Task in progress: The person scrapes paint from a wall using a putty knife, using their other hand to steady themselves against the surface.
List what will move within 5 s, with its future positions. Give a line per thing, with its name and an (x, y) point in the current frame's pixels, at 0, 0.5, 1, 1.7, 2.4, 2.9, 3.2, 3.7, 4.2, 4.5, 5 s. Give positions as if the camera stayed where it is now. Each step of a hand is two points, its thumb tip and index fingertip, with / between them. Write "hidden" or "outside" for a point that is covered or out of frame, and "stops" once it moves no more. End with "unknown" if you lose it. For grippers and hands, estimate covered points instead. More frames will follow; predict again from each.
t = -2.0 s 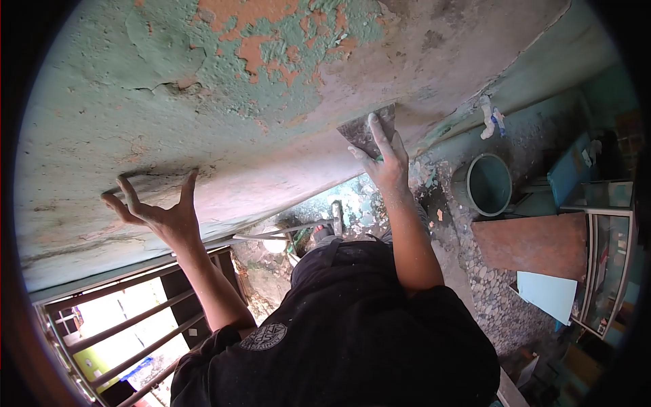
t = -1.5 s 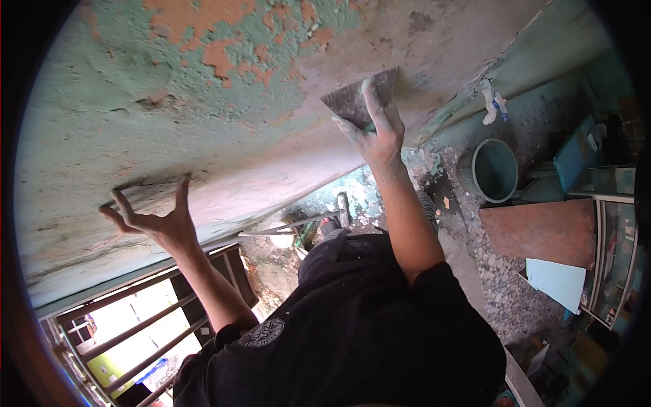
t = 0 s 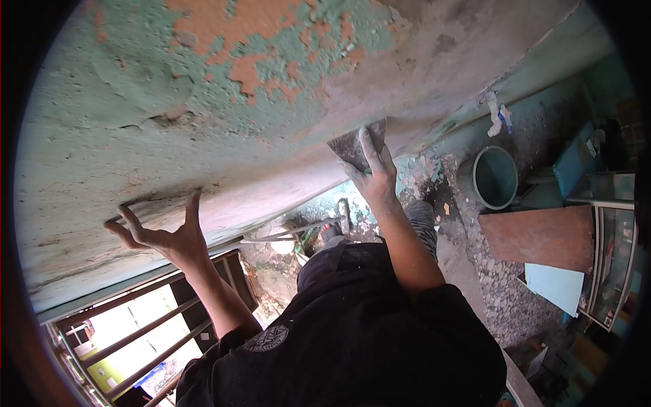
left hand: (195, 190)/(120, 206) (194, 190)/(124, 216) (196, 192)/(122, 206) (195, 190)/(121, 207) (196, 189)/(120, 211) (193, 190)/(120, 206) (195, 191)/(120, 204) (194, 190)/(123, 214) (194, 189)/(119, 207) (194, 190)/(120, 209) (196, 191)/(121, 220)
right hand: (341, 162)/(364, 128) (333, 163)/(359, 130) (332, 164)/(357, 130) (327, 162)/(356, 128) (329, 160)/(363, 126) (334, 156)/(367, 123) (336, 147)/(377, 115) (343, 143)/(387, 112) (346, 154)/(368, 125) (340, 157)/(363, 127) (330, 164)/(351, 129)

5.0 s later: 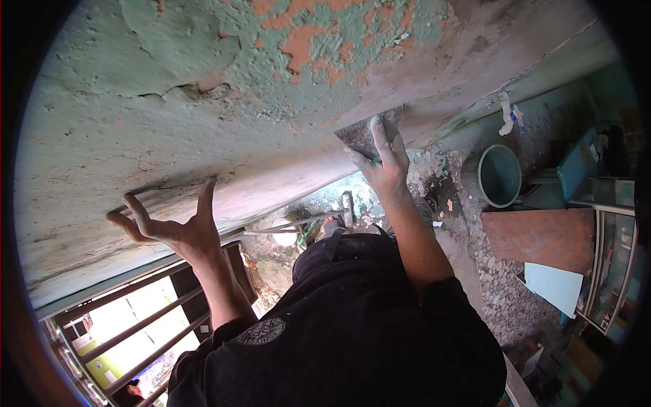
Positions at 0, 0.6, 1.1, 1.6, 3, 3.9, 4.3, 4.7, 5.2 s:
wide metal putty knife: (373, 141) (355, 141) (323, 164) (355, 146) (381, 126) (383, 122) (388, 125) (394, 121) (371, 128)
left hand: (210, 179)/(127, 211) (208, 178)/(127, 225) (210, 179)/(129, 237) unknown
right hand: (350, 155)/(374, 120) (325, 152)/(351, 115) (302, 175)/(318, 140) (333, 155)/(350, 119) (372, 146)/(364, 115) (378, 141)/(364, 131) (376, 138)/(364, 122) (382, 140)/(380, 123) (361, 146)/(341, 132)

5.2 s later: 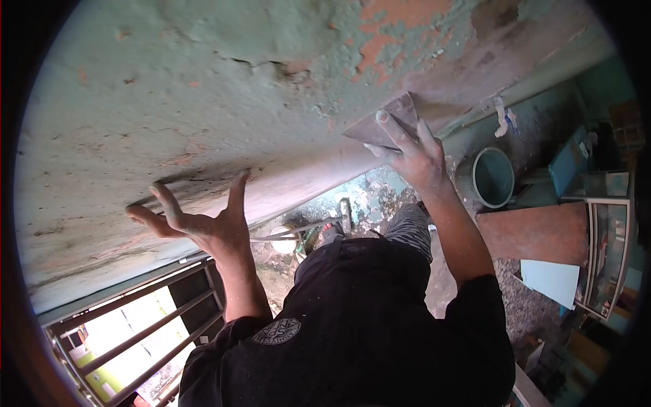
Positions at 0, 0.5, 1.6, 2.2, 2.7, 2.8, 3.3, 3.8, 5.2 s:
wide metal putty knife: (392, 129) (388, 134) (347, 176) (343, 163) (342, 161) (342, 160) (345, 158) (351, 153) (388, 132)
left hand: (242, 176)/(163, 185) (241, 173)/(151, 187) (263, 192)/(178, 194) (271, 171)/(191, 161) stops
right hand: (380, 146)/(367, 132) (369, 156)/(367, 129) (354, 180)/(347, 182) (346, 165)/(338, 173) (346, 160)/(334, 168) (345, 161)/(332, 170) (350, 158)/(338, 168) (357, 152)/(350, 165) (395, 136)/(403, 144)

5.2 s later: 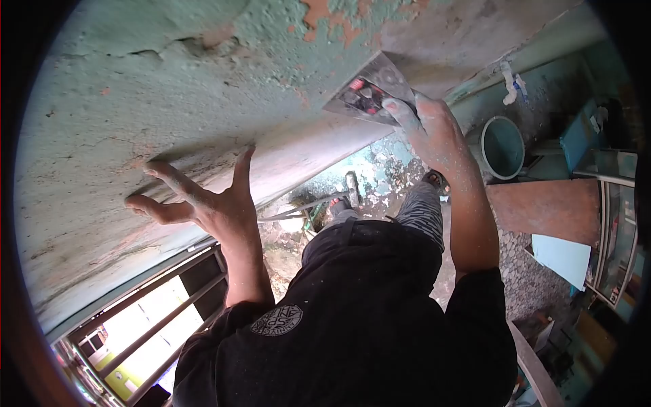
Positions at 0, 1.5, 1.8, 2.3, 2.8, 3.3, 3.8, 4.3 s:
wide metal putty knife: (377, 100) (401, 85) (395, 85) (344, 139) (333, 141) (324, 140) (316, 145) (306, 159)
left hand: (251, 154)/(150, 158) (247, 151)/(150, 157) (250, 149)/(151, 157) (233, 173)/(146, 184) (222, 171)/(155, 174) (223, 172)/(159, 171) (224, 171)/(156, 172) (207, 198)/(141, 209)
right hand: (385, 104)/(398, 113) (408, 87)/(418, 94) (409, 93)/(417, 98) (346, 136)/(337, 143) (336, 137)/(326, 149) (323, 138)/(315, 145) (316, 145)/(310, 155) (307, 156)/(304, 163)

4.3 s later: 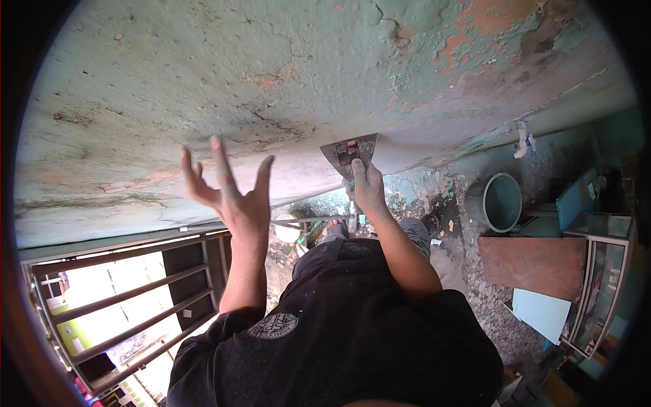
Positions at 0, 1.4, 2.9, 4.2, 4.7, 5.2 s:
wide metal putty knife: (352, 161) (379, 146) (399, 126) (418, 102) (387, 145) (385, 146)
right hand: (355, 158)/(348, 165) (386, 147)/(372, 156) (408, 124)/(386, 137) (436, 98)/(402, 112) (392, 145)/(377, 153) (390, 145)/(377, 153)

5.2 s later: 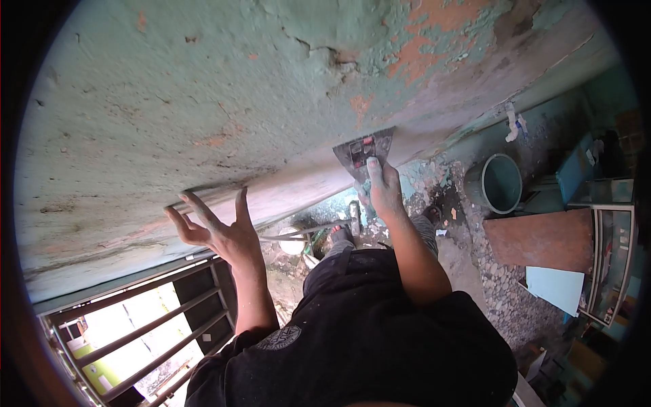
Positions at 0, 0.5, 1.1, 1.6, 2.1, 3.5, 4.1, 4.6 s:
wide metal putty knife: (365, 159) (367, 155) (366, 157) (365, 155) (366, 153) (381, 128) (430, 120) (422, 119)
right hand: (370, 157)/(359, 167) (372, 150)/(359, 159) (372, 155)/(359, 169) (371, 153)/(357, 169) (373, 152)/(360, 166) (389, 128)/(372, 146) (432, 124)/(440, 129) (428, 126)/(437, 128)

